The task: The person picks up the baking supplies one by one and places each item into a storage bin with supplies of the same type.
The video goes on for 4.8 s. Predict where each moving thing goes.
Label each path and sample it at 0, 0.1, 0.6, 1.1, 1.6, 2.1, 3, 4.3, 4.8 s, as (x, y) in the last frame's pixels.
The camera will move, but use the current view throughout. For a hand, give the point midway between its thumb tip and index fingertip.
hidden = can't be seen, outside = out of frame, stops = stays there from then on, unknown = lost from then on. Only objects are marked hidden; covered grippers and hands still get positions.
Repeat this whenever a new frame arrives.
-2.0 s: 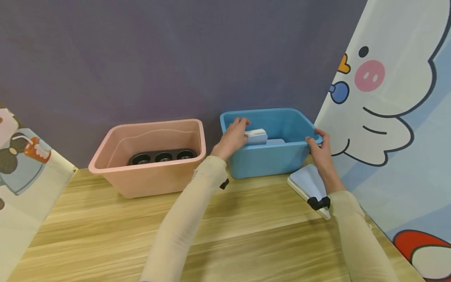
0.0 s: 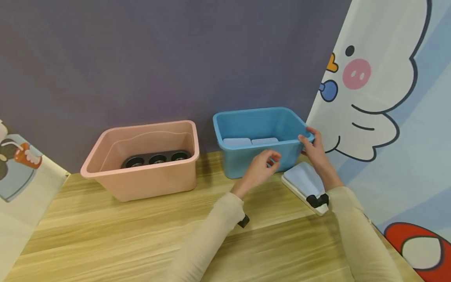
white digital kitchen scale: (306, 186) (306, 186) (306, 186) (306, 186) (307, 186) (306, 188) (295, 196) (279, 186) (282, 177)
left hand: (284, 160) (285, 164) (289, 172) (289, 173) (294, 174) (293, 183) (277, 185) (271, 167) (272, 158)

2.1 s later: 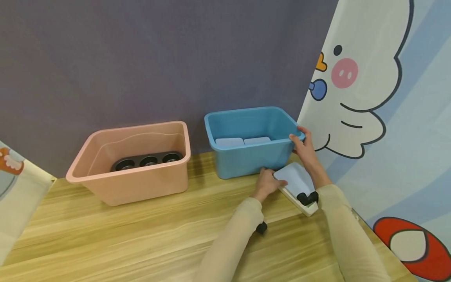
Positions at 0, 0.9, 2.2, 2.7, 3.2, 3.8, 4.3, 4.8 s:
white digital kitchen scale: (297, 186) (287, 194) (271, 185) (274, 177) (265, 149) (250, 123) (243, 110) (242, 129)
left hand: (285, 182) (270, 184) (263, 167) (263, 157) (252, 128) (236, 104) (227, 93) (230, 111)

